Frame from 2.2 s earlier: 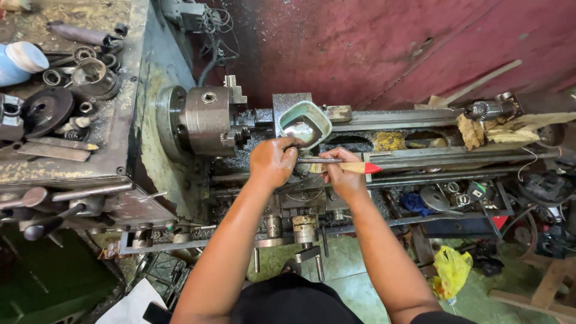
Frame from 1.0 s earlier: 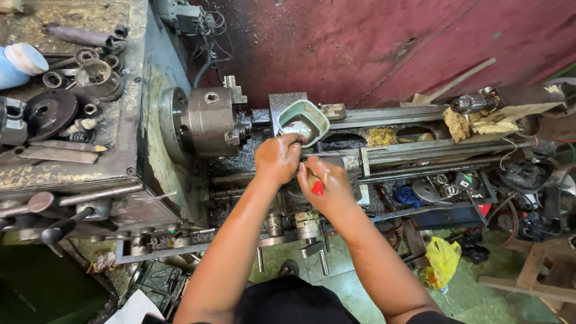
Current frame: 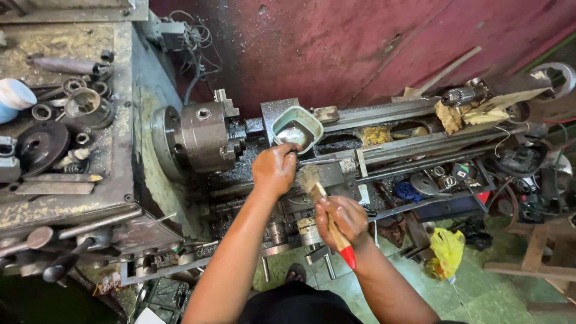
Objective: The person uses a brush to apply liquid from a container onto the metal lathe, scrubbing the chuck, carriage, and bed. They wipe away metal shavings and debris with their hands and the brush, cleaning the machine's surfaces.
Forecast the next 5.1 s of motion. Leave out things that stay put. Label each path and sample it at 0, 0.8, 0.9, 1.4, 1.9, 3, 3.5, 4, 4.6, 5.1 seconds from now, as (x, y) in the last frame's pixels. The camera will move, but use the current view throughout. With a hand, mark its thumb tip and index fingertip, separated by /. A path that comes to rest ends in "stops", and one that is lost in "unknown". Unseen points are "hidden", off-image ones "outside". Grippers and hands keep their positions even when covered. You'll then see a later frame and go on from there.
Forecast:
wooden paintbrush with red tip: (328, 216) (347, 183) (366, 174) (358, 194) (383, 184) (358, 181) (328, 220) (327, 216) (320, 211) (296, 224)
left hand: (291, 156)/(299, 152) (289, 157)/(298, 152) (289, 157)/(298, 152) (288, 157)/(298, 151) (286, 158)/(296, 151) (285, 157)/(292, 157) (284, 182)/(297, 155) (293, 200)/(294, 144) (282, 202)/(276, 164) (279, 203)/(266, 159)
right hand: (318, 207)/(320, 209) (338, 174)/(339, 173) (358, 160)/(361, 159) (350, 184)/(351, 182) (377, 172)/(373, 172) (348, 167)/(346, 174) (316, 212)/(306, 197) (318, 215)/(304, 201) (307, 214)/(299, 202) (289, 225)/(279, 214)

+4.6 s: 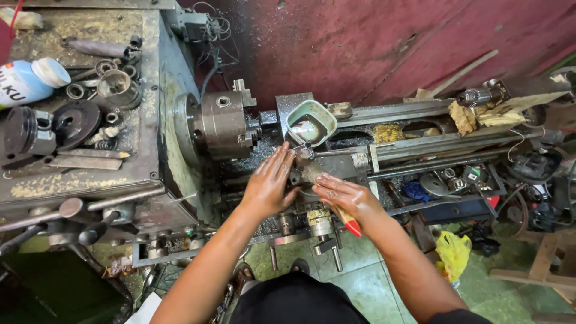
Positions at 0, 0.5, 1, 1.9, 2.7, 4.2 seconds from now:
wooden paintbrush with red tip: (333, 200) (309, 211) (297, 196) (293, 152) (297, 136) (359, 177)
left hand: (295, 191)/(292, 153) (291, 193)/(281, 148) (289, 193)/(280, 151) (298, 191)/(280, 151) (300, 192)/(280, 149) (332, 143)/(323, 148)
right hand: (320, 202)/(313, 190) (303, 212)/(294, 200) (290, 196)/(287, 188) (278, 165)/(278, 163) (291, 146)/(294, 143) (349, 169)/(350, 171)

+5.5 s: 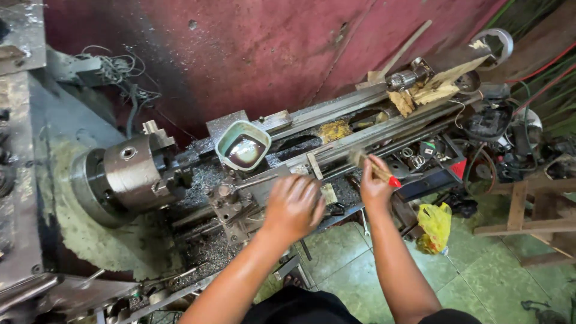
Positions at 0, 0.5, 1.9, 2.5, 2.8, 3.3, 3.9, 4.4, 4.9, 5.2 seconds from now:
wooden paintbrush with red tip: (375, 169) (385, 195) (310, 220) (307, 232) (318, 216) (340, 184) (398, 148) (450, 127) (375, 157) (402, 120)
left hand: (321, 196)/(318, 185) (330, 145)/(328, 150) (300, 179)/(290, 161) (301, 178)/(291, 163) (304, 179)/(293, 164) (350, 154)/(341, 140) (352, 175)/(349, 151) (382, 158)/(383, 144) (330, 143)/(315, 150) (327, 147)/(311, 158)
right hand: (366, 162)/(369, 156) (374, 189)/(376, 184) (298, 213)/(295, 206) (294, 223)/(291, 217) (309, 216)/(305, 201) (330, 184)/(329, 177) (391, 142)/(392, 139) (447, 121)/(453, 115) (364, 156)/(364, 149) (399, 120)/(401, 113)

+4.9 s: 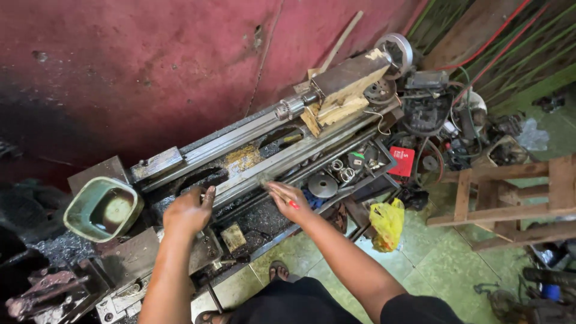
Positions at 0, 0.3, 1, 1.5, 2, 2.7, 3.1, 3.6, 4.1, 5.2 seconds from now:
wooden paintbrush with red tip: (280, 193) (309, 145) (225, 191) (245, 177) (283, 151) (238, 193) (290, 156) (233, 196) (308, 137) (259, 138)
left hand: (214, 191)/(206, 197) (203, 202)/(194, 212) (197, 197)/(194, 209) (230, 189)/(219, 198) (229, 189)/(220, 198) (227, 190)/(220, 198) (225, 190)/(219, 196) (222, 190)/(218, 197) (223, 190)/(218, 197) (205, 213)/(190, 213)
right hand: (268, 193)/(266, 185) (306, 146)/(308, 139) (219, 199)/(210, 192) (233, 179)/(242, 179) (278, 163)/(280, 158) (237, 198)/(231, 191) (287, 160)/(287, 154) (228, 205)/(228, 200) (300, 149)/(303, 147) (255, 142)/(253, 140)

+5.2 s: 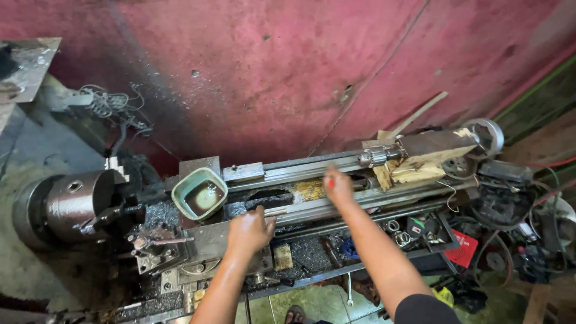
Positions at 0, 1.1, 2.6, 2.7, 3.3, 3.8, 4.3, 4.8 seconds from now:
wooden paintbrush with red tip: (330, 176) (269, 179) (253, 158) (256, 152) (259, 162) (223, 156) (212, 145) (306, 166)
left hand: (274, 224)/(261, 219) (266, 221)/(259, 220) (268, 220)/(259, 219) (268, 220)/(259, 219) (268, 219)/(259, 213) (272, 220)/(256, 213) (242, 209)/(224, 198) (233, 198)/(235, 200)
right hand: (325, 178)/(324, 175) (263, 178)/(262, 172) (250, 158)/(247, 157) (250, 152)/(250, 153) (255, 162)/(257, 166) (213, 163)/(209, 156) (207, 147)/(203, 139) (295, 166)/(292, 158)

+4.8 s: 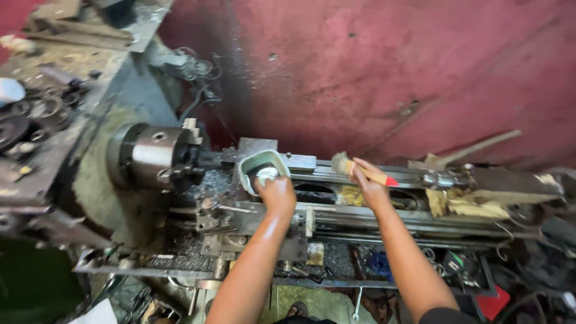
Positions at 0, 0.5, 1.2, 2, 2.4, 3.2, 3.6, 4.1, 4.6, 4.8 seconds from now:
wooden paintbrush with red tip: (364, 172) (418, 255) (440, 276) (405, 206) (297, 167) (245, 140) (253, 171) (263, 170) (250, 169) (258, 143)
pale green square plastic container: (264, 172) (330, 163) (358, 193) (355, 196) (355, 196) (355, 196) (355, 196) (355, 196) (355, 196) hidden
left hand: (284, 184)/(286, 187) (340, 185)/(342, 192) (367, 211)/(369, 216) (286, 227)/(282, 215) (294, 223)/(289, 208) (286, 207)/(270, 202) (280, 204)/(265, 195) (287, 187)/(256, 179) (267, 187)/(268, 185) (264, 183)/(261, 179)
right hand: (354, 169)/(352, 160) (410, 247)/(410, 238) (433, 266)/(432, 256) (391, 202)/(395, 195) (288, 169)/(286, 162) (243, 143)/(242, 139) (250, 177)/(247, 175) (259, 177)/(252, 176) (247, 177)/(239, 177) (252, 150)/(246, 143)

